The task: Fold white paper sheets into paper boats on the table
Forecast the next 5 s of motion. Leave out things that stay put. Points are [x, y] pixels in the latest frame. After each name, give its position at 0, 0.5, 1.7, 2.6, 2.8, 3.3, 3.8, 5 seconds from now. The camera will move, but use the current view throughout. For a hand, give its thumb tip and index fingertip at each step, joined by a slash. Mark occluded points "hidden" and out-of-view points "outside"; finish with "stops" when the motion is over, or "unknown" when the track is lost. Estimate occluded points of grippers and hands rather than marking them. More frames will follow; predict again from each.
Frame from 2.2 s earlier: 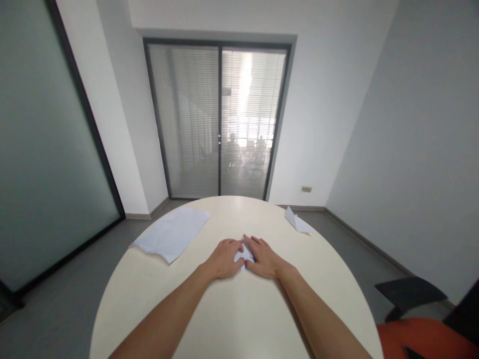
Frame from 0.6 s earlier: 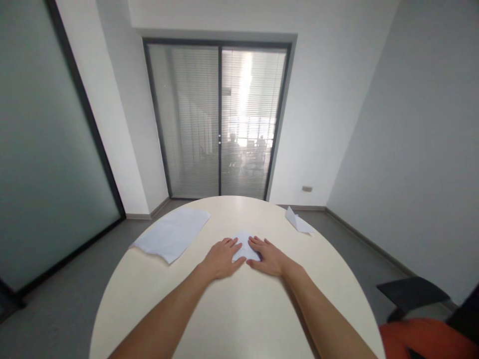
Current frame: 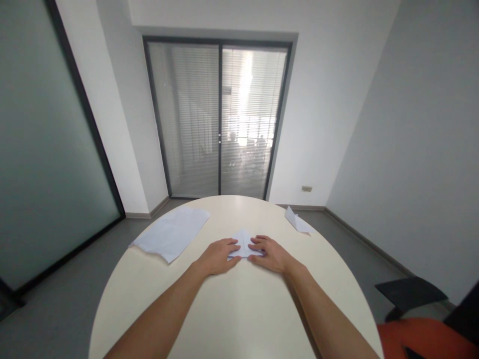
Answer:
left hand: [240, 258]/[242, 248] [238, 249]/[238, 251] [236, 251]/[243, 251] [243, 256]/[238, 242] [238, 252]/[231, 239] [243, 255]/[239, 242] [240, 256]/[237, 240] [241, 256]/[241, 243]
right hand: [250, 258]/[247, 247] [252, 249]/[251, 251] [263, 247]/[254, 241] [245, 252]/[247, 239] [245, 252]/[245, 239] [245, 253]/[245, 239] [243, 256]/[240, 242] unknown

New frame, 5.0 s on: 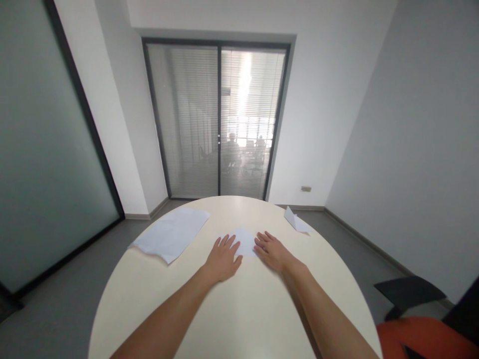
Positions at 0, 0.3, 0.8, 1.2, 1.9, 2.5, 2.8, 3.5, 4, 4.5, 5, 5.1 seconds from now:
white paper sheet folded into a triangle: [244, 244] [243, 245] [242, 245] [241, 240] [243, 239] [248, 239] [246, 234] [247, 247] [248, 247] [243, 244] stops
left hand: [241, 256]/[241, 243] [242, 256]/[240, 243] [243, 256]/[240, 244] [248, 263]/[244, 249] [240, 254]/[240, 250] [235, 241]/[238, 240] [229, 236]/[230, 233] [229, 246]/[231, 235] [240, 253]/[244, 250] [233, 249]/[235, 243] [225, 243]/[226, 238] [225, 242]/[227, 238]

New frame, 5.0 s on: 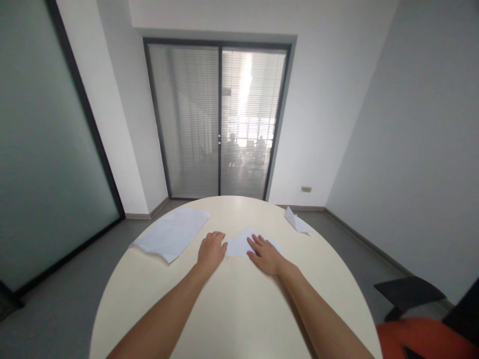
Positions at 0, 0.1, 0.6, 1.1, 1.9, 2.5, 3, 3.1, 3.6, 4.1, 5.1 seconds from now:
left hand: [225, 243]/[226, 238] [225, 242]/[227, 237] [229, 245]/[228, 241] [228, 244]/[230, 242] [230, 244]/[232, 247] [243, 252]/[239, 248] [245, 255]/[241, 245] [246, 255]/[241, 245] [248, 259]/[243, 245] stops
right hand: [249, 253]/[248, 238] [249, 253]/[248, 239] [249, 256]/[245, 242] [248, 257]/[244, 243] [246, 255]/[244, 241] [246, 253]/[245, 239] [246, 253]/[245, 239] [245, 253]/[245, 239] [252, 250]/[252, 238] [270, 243]/[270, 240] [271, 242]/[268, 234]

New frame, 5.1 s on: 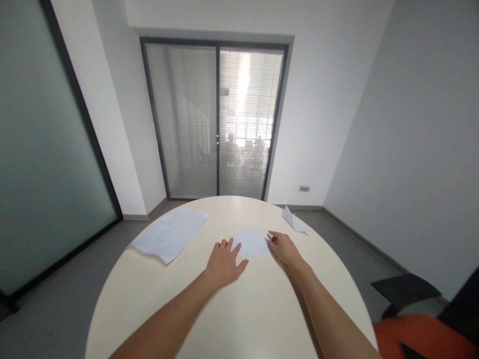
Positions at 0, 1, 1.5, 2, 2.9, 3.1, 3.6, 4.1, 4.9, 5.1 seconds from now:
left hand: [247, 260]/[241, 244] [241, 252]/[234, 243] [237, 251]/[231, 241] [233, 251]/[232, 244] [233, 252]/[232, 241] [229, 250]/[228, 237] [227, 248]/[225, 238] [229, 249]/[225, 246] stops
right hand: [270, 242]/[267, 234] [255, 245]/[255, 244] [251, 252]/[252, 242] [257, 251]/[259, 253] [253, 252]/[254, 240] [258, 253]/[255, 242] [259, 252]/[256, 247] [259, 251]/[257, 239] stops

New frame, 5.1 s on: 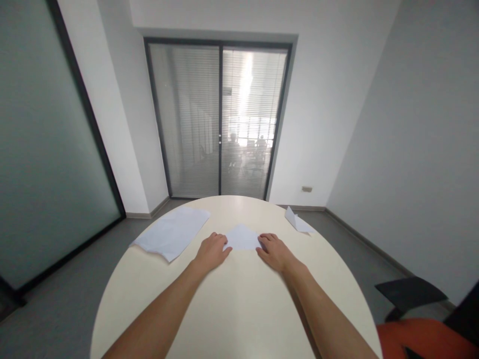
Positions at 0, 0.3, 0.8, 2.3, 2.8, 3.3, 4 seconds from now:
left hand: [230, 248]/[227, 247] [232, 250]/[229, 245] [231, 247]/[229, 244] [224, 240]/[226, 239] [223, 242]/[227, 237] [223, 243]/[229, 234] [228, 245]/[235, 248]
right hand: [259, 249]/[257, 241] [259, 248]/[258, 245] [257, 250]/[257, 241] [264, 244]/[263, 245] [265, 243]/[262, 236] [265, 245]/[260, 235] [237, 257]/[234, 241]

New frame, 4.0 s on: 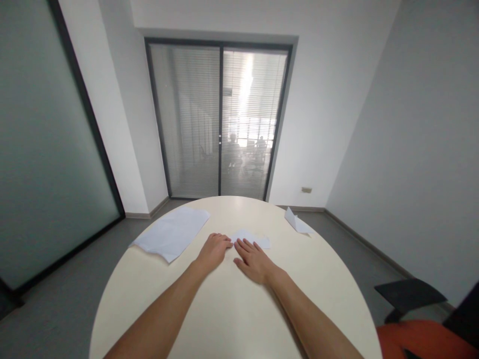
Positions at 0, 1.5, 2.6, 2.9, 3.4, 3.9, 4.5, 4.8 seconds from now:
left hand: [228, 246]/[235, 249] [241, 258]/[246, 246] [238, 250]/[237, 242] [237, 250]/[237, 242] [236, 250]/[236, 244] [232, 246]/[236, 245] stops
right hand: [237, 258]/[235, 242] [246, 252]/[249, 239] [251, 249]/[251, 238] [252, 249]/[252, 242] [254, 246]/[255, 250] [254, 243]/[253, 242] [261, 245]/[257, 238] [263, 244]/[259, 239]

